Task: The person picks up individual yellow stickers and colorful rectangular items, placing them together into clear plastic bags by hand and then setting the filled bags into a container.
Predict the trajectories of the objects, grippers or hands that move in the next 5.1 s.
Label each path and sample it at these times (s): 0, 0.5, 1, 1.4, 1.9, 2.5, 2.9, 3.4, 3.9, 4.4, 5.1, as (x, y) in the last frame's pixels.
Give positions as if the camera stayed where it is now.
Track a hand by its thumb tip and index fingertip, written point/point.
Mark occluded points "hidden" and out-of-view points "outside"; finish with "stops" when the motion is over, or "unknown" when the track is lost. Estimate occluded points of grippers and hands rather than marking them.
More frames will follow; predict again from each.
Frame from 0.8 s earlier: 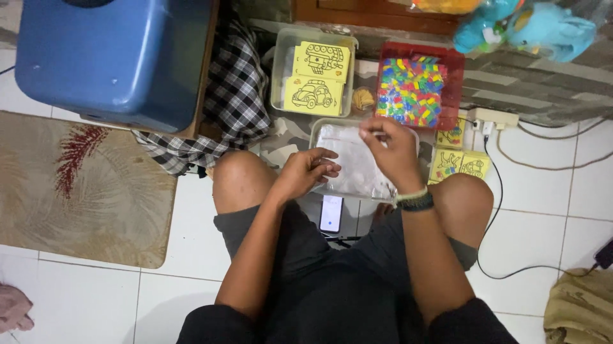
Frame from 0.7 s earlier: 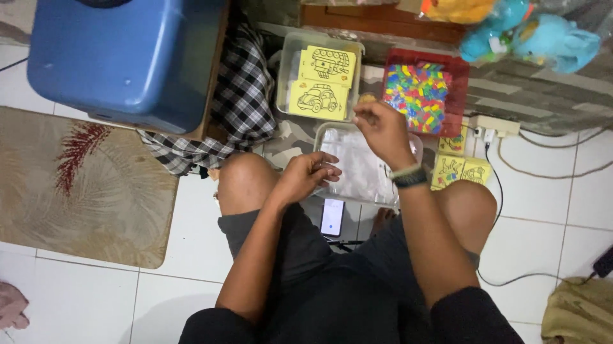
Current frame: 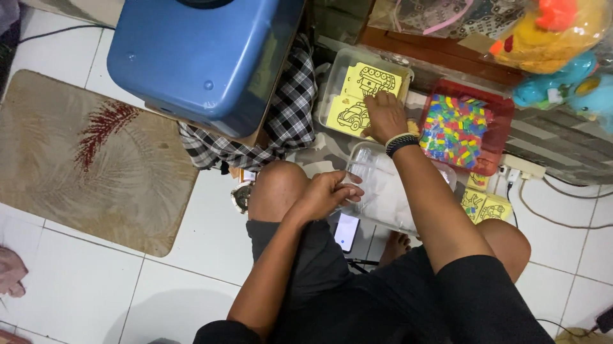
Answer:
yellow car sticker: (351, 117) (353, 120) (365, 111) (449, 136) (436, 170) (438, 178) (446, 178) (434, 174) (401, 199) (365, 219) (357, 202)
small clear plastic bag: (349, 195) (347, 195) (343, 194) (359, 197) (408, 227) (418, 230) (420, 231) (419, 227) (433, 234) (397, 235) (385, 211)
left hand: (353, 191)/(355, 188) (351, 195)/(357, 188) (349, 191)/(355, 182) (366, 191)/(368, 178) (414, 226)/(424, 212) (424, 230)/(434, 215) (425, 230)/(434, 217) (425, 217)/(429, 214) (430, 219)/(427, 220) (417, 222)/(420, 211) (383, 206)/(385, 200)
right hand: (366, 134)/(368, 104) (364, 136)/(346, 93) (371, 102)/(376, 99) (483, 155)/(500, 157) (492, 199)/(511, 205) (496, 209)/(511, 208) (507, 213)/(538, 195) (513, 205)/(531, 191) (477, 217)/(482, 212) (418, 224)/(421, 220) (460, 153)/(462, 150)

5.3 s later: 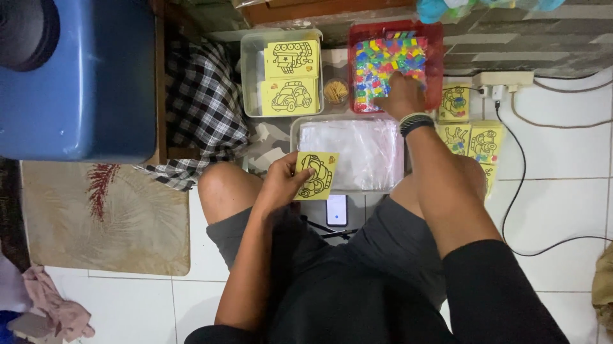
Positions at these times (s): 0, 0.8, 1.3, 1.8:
packet of colorful rectangular pieces: hidden (394, 105) (331, 163) (320, 155)
right hand: (375, 102)/(391, 88) (400, 103)/(405, 99) (335, 153)/(334, 152) (328, 144)/(328, 144)

